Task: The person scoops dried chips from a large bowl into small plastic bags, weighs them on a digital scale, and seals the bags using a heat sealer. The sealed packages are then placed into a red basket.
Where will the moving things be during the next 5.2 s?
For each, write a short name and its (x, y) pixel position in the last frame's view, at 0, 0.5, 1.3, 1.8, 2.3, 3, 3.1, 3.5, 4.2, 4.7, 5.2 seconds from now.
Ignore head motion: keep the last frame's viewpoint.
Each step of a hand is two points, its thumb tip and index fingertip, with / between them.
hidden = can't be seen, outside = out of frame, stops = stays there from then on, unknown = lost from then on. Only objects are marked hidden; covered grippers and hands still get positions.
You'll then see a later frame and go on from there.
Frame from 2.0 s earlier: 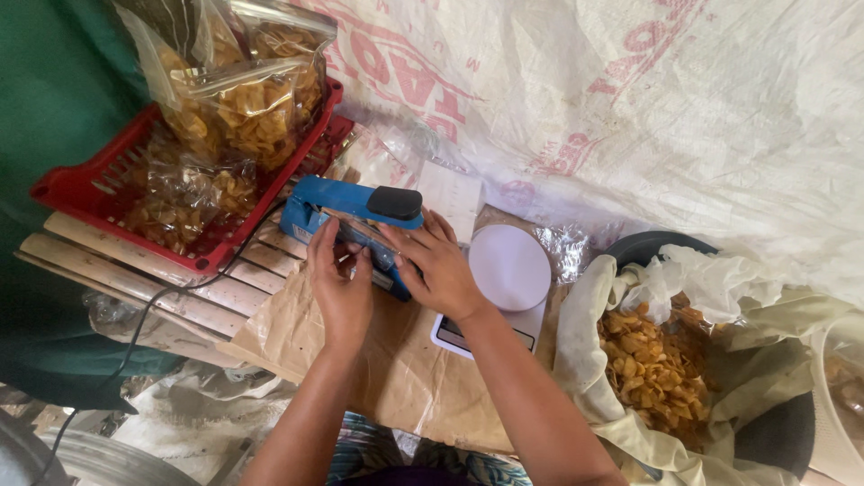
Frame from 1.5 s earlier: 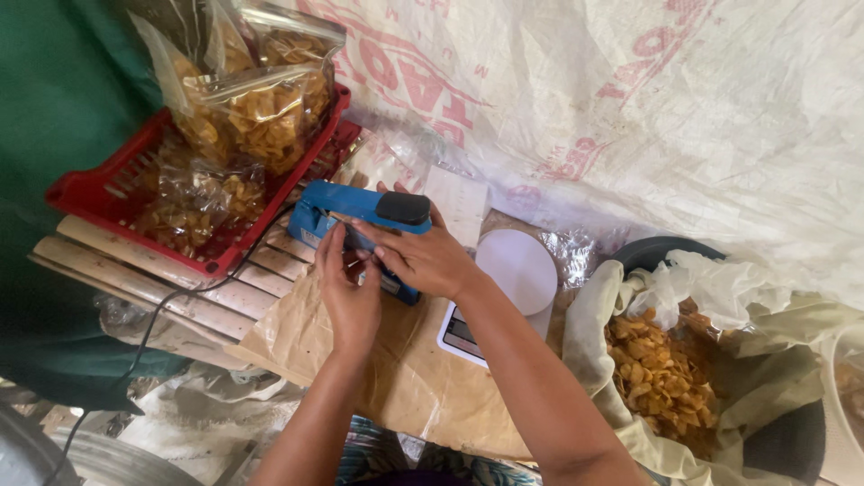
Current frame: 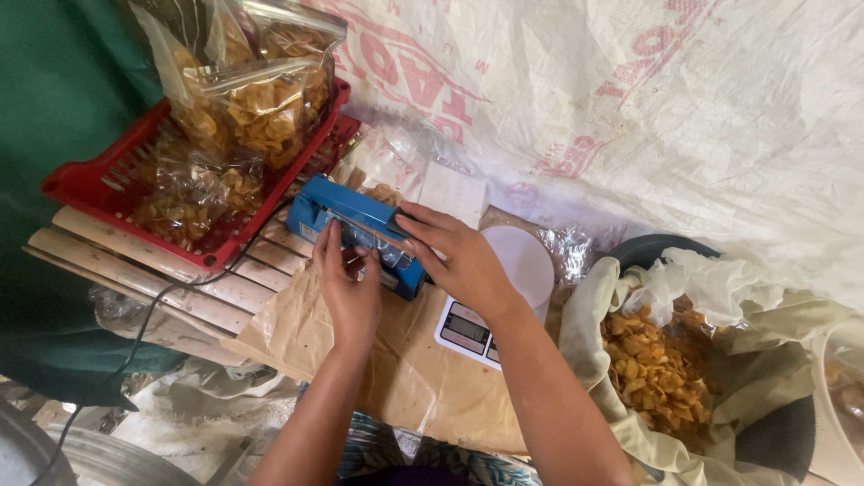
small clear bag of chips: (382, 198) (384, 202) (385, 203) (380, 202) (380, 200) (378, 208) (380, 237) (401, 240) (498, 296) (479, 284) (478, 287)
left hand: (372, 252)/(335, 219) (371, 254)/(336, 217) (373, 253)/(352, 229) (372, 246)/(356, 232) (372, 247)/(356, 233) (373, 242)/(355, 229) (376, 239)/(357, 226) (393, 236)/(372, 220) (480, 275)/(482, 271) (460, 264)/(461, 260) (459, 269)/(461, 263)
right hand: (408, 247)/(398, 218) (413, 255)/(402, 227) (412, 255)/(403, 232) (415, 259)/(400, 233) (414, 258)/(401, 233) (407, 239)/(393, 213) (401, 228)/(392, 196) (421, 268)/(423, 218) (550, 243)/(501, 254) (503, 276)/(492, 260) (503, 272)/(491, 259)

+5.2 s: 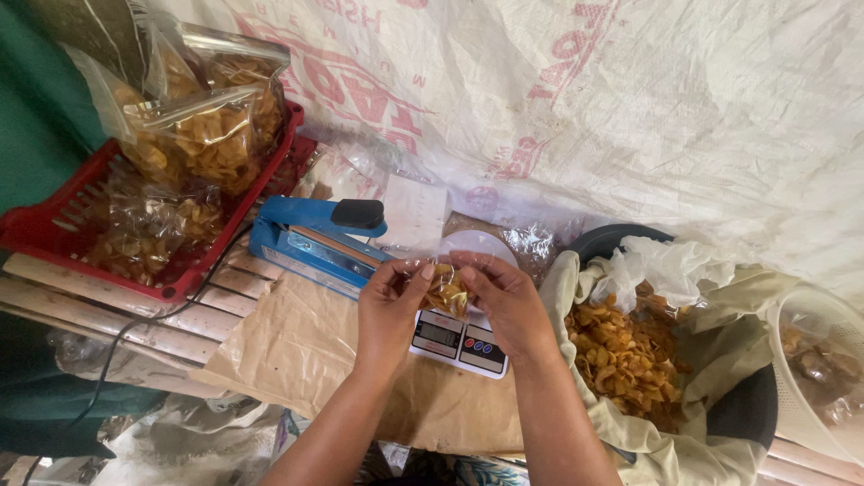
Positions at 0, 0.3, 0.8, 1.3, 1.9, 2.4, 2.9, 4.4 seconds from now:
small clear bag of chips: (445, 288) (449, 272) (421, 282) (412, 286) (332, 244) (348, 242) (358, 247) (341, 222)
left hand: (424, 272)/(427, 267) (391, 262)/(392, 251) (364, 258)/(372, 256) (373, 256)/(385, 263) (320, 271)/(317, 250) (334, 259)/(322, 243) (348, 261)/(327, 243) (350, 268)/(307, 239)
right hand: (467, 270)/(456, 259) (461, 247)/(446, 245) (440, 250)/(427, 250) (435, 257)/(418, 258) (356, 267)/(330, 248) (373, 284)/(355, 262) (387, 275)/(378, 244) (383, 262)/(373, 242)

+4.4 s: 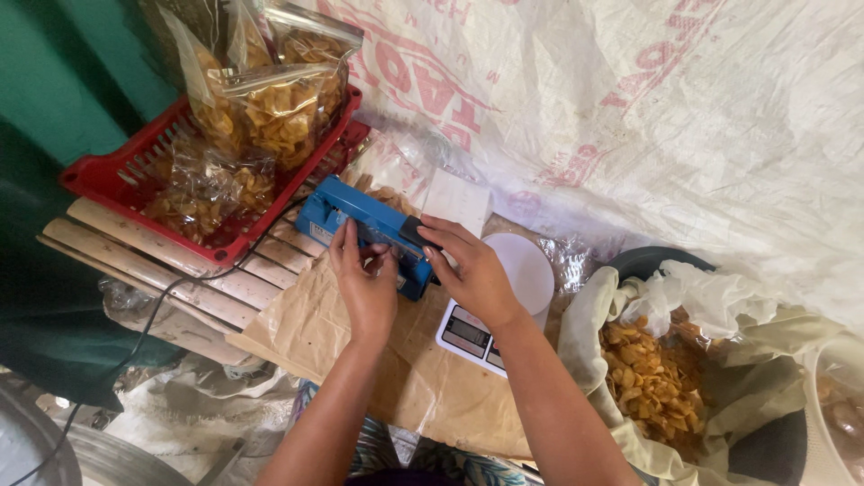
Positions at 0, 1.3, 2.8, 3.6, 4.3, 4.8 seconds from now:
small clear bag of chips: (387, 205) (392, 206) (468, 268) (503, 298) (221, 177) (227, 174)
left hand: (389, 252)/(352, 218) (383, 239)/(386, 253) (476, 238)/(473, 258) (499, 276)/(506, 276) (198, 150)/(163, 127) (397, 228)/(398, 205)
right hand: (427, 250)/(420, 229) (426, 253)/(419, 232) (452, 285)/(476, 237) (517, 292)/(500, 274) (487, 309)/(477, 287) (461, 240)/(455, 225)

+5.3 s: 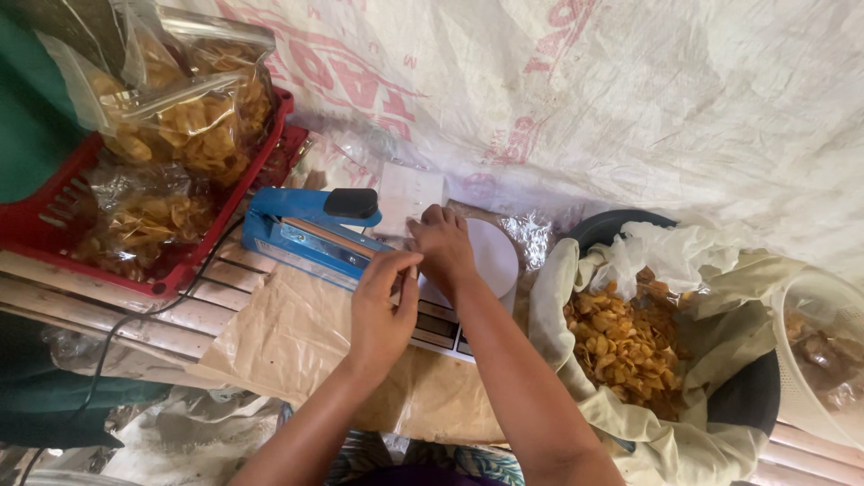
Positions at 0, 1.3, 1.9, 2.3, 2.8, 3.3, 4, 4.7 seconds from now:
small clear plastic bag: (412, 229) (492, 305) (565, 304) (590, 311) (568, 308) (552, 299) (572, 302) (569, 299)
left hand: (410, 277)/(415, 258) (477, 291)/(462, 307) (551, 298)/(550, 286) (590, 297)/(593, 295) (573, 275)/(571, 271) (560, 266)/(551, 262) (565, 275)/(575, 271) (559, 279)/(572, 269)
right hand: (409, 243)/(411, 229) (487, 313)/(507, 286) (596, 305)/(586, 289) (611, 325)/(617, 305) (596, 297)/(599, 285) (564, 297)/(574, 286) (605, 305)/(594, 296) (593, 277)/(591, 262)

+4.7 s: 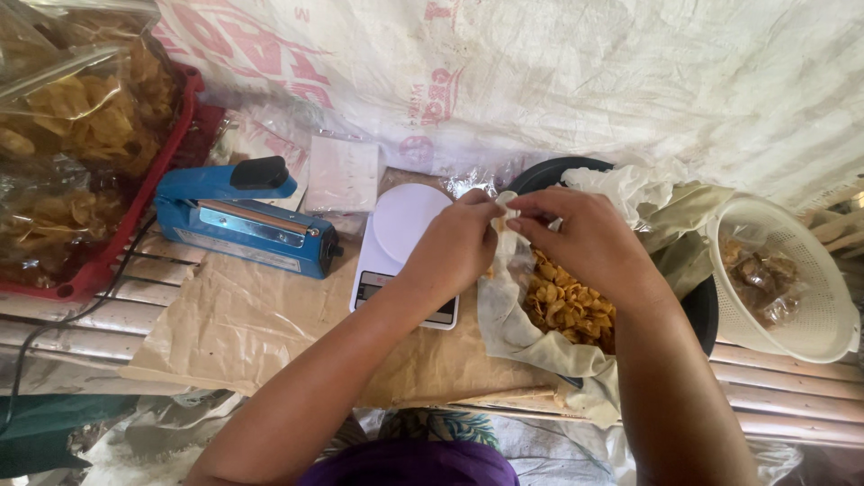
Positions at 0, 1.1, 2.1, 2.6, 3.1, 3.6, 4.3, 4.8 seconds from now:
left hand: (488, 227)/(501, 215) (494, 236)/(508, 221) (486, 243)/(495, 228) (485, 245)/(496, 227) (486, 244)/(496, 229) (483, 241)/(495, 224) stops
right hand: (518, 219)/(516, 204) (525, 226)/(526, 219) (561, 262)/(561, 256) (527, 239)/(523, 235) (545, 237)/(541, 231) (529, 237)/(527, 231) (539, 275)/(544, 270) (524, 226)/(526, 221)

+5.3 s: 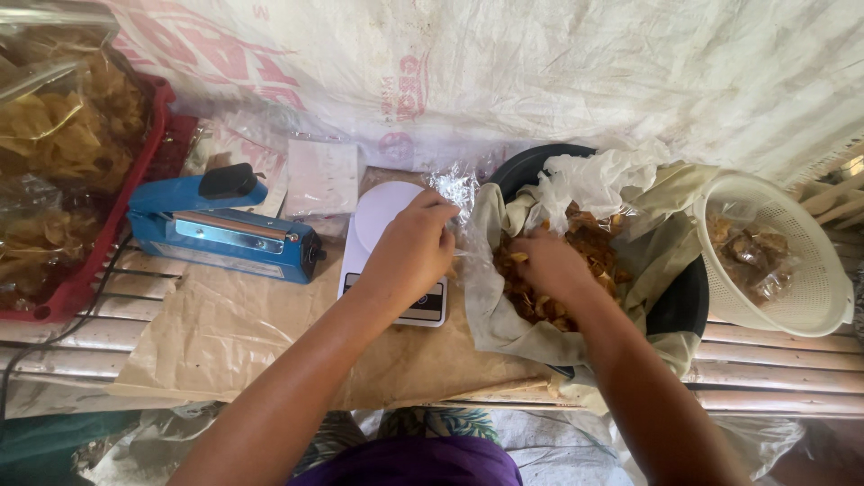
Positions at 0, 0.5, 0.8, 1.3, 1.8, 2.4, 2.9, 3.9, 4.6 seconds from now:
small clear plastic bag: (468, 246) (472, 250) (475, 251) (489, 253) (473, 249) (462, 246) (458, 247) (476, 244) (474, 248)
left hand: (446, 231)/(457, 212) (453, 237)/(462, 221) (457, 238)/(463, 223) (475, 249)/(484, 229) (456, 244)/(466, 224) (439, 231)/(451, 211) (431, 231)/(445, 208) (466, 249)/(474, 231) (457, 242)/(466, 223)
right hand: (519, 268)/(511, 250) (559, 259)/(554, 260) (565, 255)/(557, 244) (516, 234)/(509, 218) (532, 264)/(535, 260) (513, 218)/(514, 213) (558, 261)/(548, 250) (503, 221)/(498, 213) (557, 242)/(554, 234)

